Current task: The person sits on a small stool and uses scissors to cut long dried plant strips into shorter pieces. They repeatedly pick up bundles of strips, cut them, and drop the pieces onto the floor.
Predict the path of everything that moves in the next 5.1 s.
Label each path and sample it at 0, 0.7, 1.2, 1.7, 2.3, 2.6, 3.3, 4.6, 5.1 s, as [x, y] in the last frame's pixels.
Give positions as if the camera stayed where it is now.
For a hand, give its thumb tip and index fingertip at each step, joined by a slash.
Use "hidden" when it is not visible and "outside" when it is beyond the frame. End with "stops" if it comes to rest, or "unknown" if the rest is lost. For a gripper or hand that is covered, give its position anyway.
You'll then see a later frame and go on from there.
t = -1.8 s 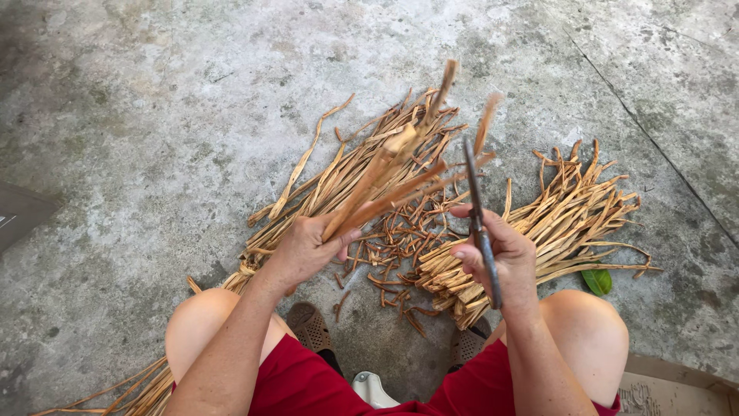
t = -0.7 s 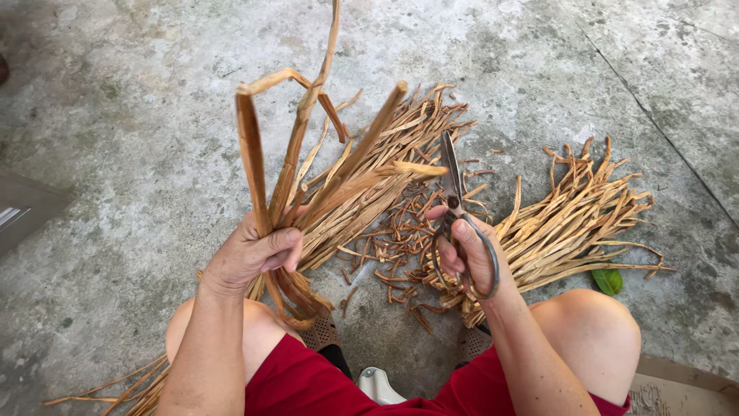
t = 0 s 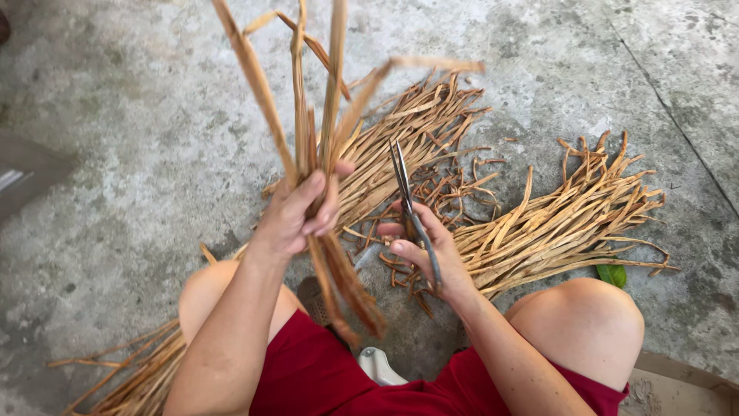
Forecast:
metal scissors: [410, 211] [417, 242] [689, 193] outside [689, 253] [713, 268] [668, 223] [558, 173] [563, 142]
small bunch of dried plant strips: [312, 168] [400, 192] [571, 193] [698, 216] [587, 230] [567, 228] [556, 233] hidden hidden
bunch of dried plant strips: hidden hidden hidden hidden hidden hidden hidden [391, 187] [357, 115]
left hand: [316, 175]/[348, 171] [383, 166]/[378, 134] [516, 248]/[516, 198] [632, 265]/[634, 239] [518, 261]/[512, 246] [509, 262]/[497, 242] [502, 290]/[515, 244] [353, 248]/[343, 242] [353, 138]/[362, 148]
right hand: [390, 247]/[395, 205] [386, 244]/[399, 208] [648, 155]/[652, 153] outside [674, 255]/[680, 247] [697, 269]/[702, 263] [664, 244]/[665, 217] [562, 199]/[563, 166] [552, 173]/[563, 132]

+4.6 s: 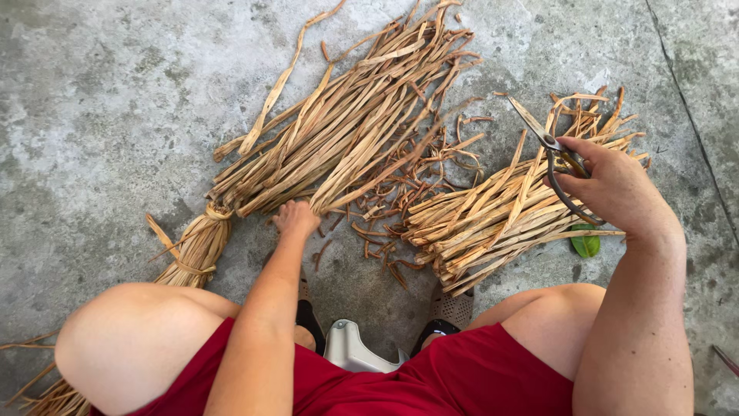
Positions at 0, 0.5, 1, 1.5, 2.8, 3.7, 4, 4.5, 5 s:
metal scissors: [554, 150] [568, 117] [411, 189] [424, 127] [549, 90] [505, 124] [476, 134] [501, 108] [446, 144]
bunch of dried plant strips: [364, 150] [315, 74] [382, 211] [409, 175] [369, 213] [356, 196] [366, 198] [371, 202] [390, 209]
left hand: [322, 220]/[310, 212] [311, 107]/[324, 118] [402, 212]/[412, 222] [351, 180]/[344, 155] [382, 249]/[403, 233] [369, 216]/[393, 196] [381, 216]/[395, 209] [384, 230]/[406, 220] [406, 239]/[398, 235]
right hand: [556, 181]/[560, 141] [550, 156]/[570, 105] [402, 216]/[404, 141] [381, 195]/[387, 146] [492, 124]/[533, 79] [473, 165]/[486, 108] [437, 177]/[467, 126] [467, 151]/[498, 99] [394, 206]/[417, 121]

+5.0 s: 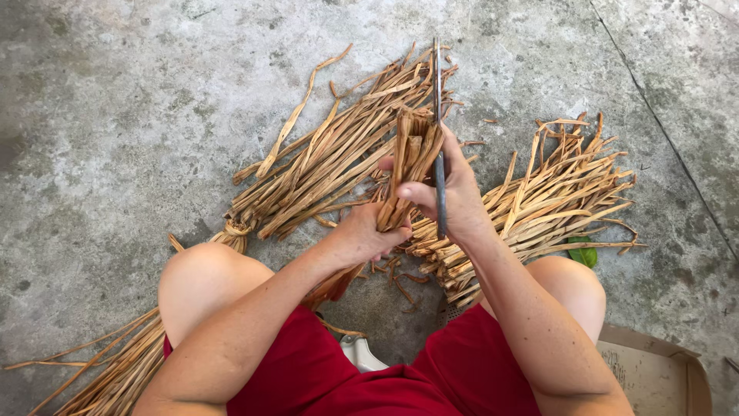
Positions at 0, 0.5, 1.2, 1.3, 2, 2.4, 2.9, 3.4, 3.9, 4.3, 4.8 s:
metal scissors: [439, 139] [562, 117] [440, 231] [434, 238] [508, 181] [479, 197] [481, 203] [461, 205] [499, 185] [454, 210] [458, 209]
bunch of dried plant strips: [395, 202] [466, 145] [278, 154] [274, 158] [270, 129] [323, 175] [332, 180] [342, 194] [312, 184] [326, 196] [345, 214]
left hand: [410, 234]/[402, 232] [394, 195]/[432, 217] [194, 59]/[207, 43] [201, 65]/[216, 48] [286, 132]/[307, 122] [340, 188]/[354, 181] [352, 194]/[360, 183] [359, 210]/[351, 200] [332, 187]/[329, 188] [338, 207]/[338, 195] [358, 223]/[386, 192]
right hand: [398, 189]/[414, 124] [469, 138]/[511, 95] [405, 260]/[401, 222] [395, 276]/[392, 237] [485, 198]/[489, 162] [459, 225]/[461, 183] [455, 232]/[465, 181] [439, 231]/[440, 196] [475, 206]/[480, 167] [440, 247]/[447, 189] [444, 234]/[441, 207]

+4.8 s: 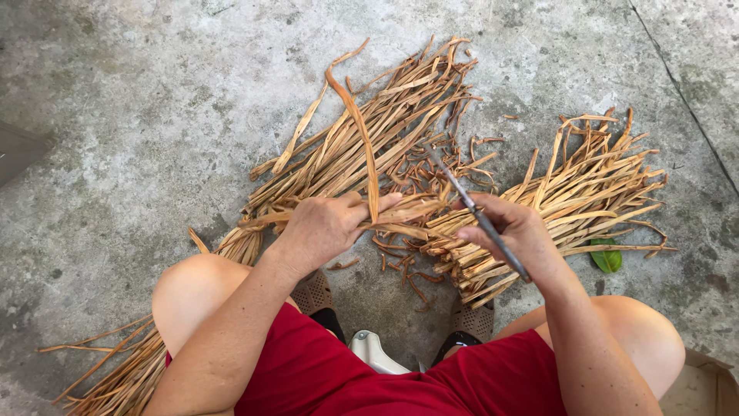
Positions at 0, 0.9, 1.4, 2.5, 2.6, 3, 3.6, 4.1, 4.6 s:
metal scissors: [475, 210] [494, 178] [511, 175] [441, 211] [413, 230] [432, 199] [449, 199] [388, 211] [551, 190]
bunch of dried plant strips: [358, 214] [390, 249] [266, 180] [261, 175] [263, 177] [293, 181] [285, 173] [366, 174] [507, 191]
left hand: [371, 223]/[400, 193] [380, 264]/[393, 252] [278, 168]/[298, 157] [269, 155]/[290, 144] [272, 157]/[293, 147] [308, 171]/[328, 163] [289, 152]/[313, 145] [360, 130]/[380, 122] [476, 264]/[467, 223]
right hand: [459, 236]/[457, 207] [497, 187]/[474, 181] [501, 195]/[483, 180] [436, 223]/[418, 214] [416, 242]/[393, 233] [440, 199]/[417, 202] [423, 217]/[430, 189] [360, 235]/[373, 193] [506, 156]/[522, 146]

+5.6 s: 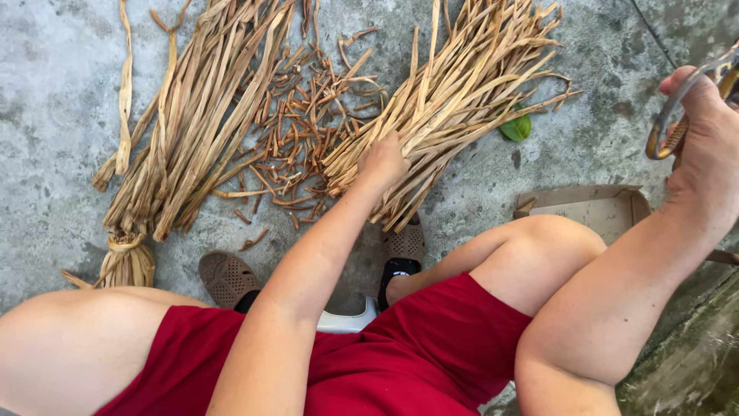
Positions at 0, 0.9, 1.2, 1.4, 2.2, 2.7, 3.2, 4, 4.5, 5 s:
metal scissors: [699, 104] [567, 77] [523, 68] outside [326, 105] [222, 117] [199, 152] [262, 120] [189, 169] [249, 88]
bunch of dried plant strips: [445, 116] [431, 122] hidden hidden hidden hidden hidden hidden hidden hidden
thick bunch of dried plant strips: hidden [228, 114] [214, 123] [228, 125] [167, 140] [206, 133] [67, 172] [176, 200] [188, 226] [170, 236]
left hand: [407, 164]/[397, 149] [251, 148]/[225, 127] [209, 193]/[175, 173] [204, 183]/[191, 174] [197, 153]/[211, 161] [82, 190]/[145, 155] [102, 160]/[123, 149] [207, 232]/[218, 208] [220, 226]/[235, 194] [196, 271]/[240, 201]

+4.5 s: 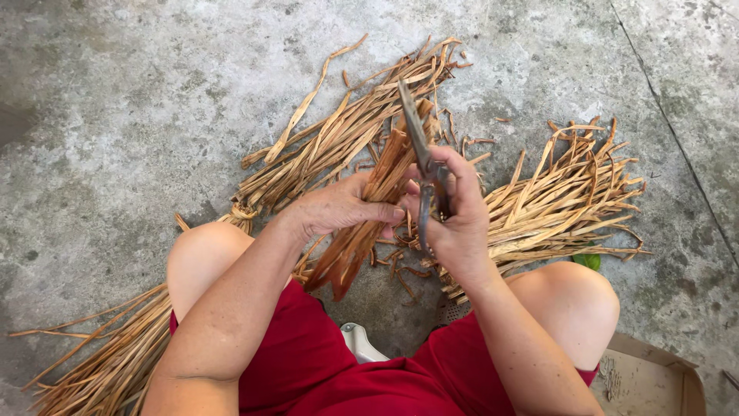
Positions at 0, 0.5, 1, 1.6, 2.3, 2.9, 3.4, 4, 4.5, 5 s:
metal scissors: [425, 168] [502, 136] [468, 146] [541, 130] [544, 130] [497, 159] [467, 191] [449, 190] [489, 164] [458, 147]
thick bunch of dried plant strips: [372, 208] [376, 206] [378, 207] [380, 199] [386, 204] [377, 207] [366, 182] [357, 187] [367, 173] [406, 180]
left hand: [401, 216]/[411, 201] [393, 234]/[425, 205] [398, 212]/[421, 212] [402, 205]/[409, 200] [404, 228]/[420, 212] [396, 223]/[411, 206] [371, 197]/[375, 164] [353, 192]/[369, 160] [364, 190]/[364, 161] [409, 203]/[405, 162]
right hand: [406, 200]/[437, 151] [448, 168]/[496, 116] [424, 196]/[460, 124] [479, 158]/[535, 118] [492, 162]/[545, 111] [474, 192]/[493, 141] [452, 236]/[468, 174] [430, 232]/[447, 173] [452, 188]/[471, 152] [403, 182]/[434, 145]

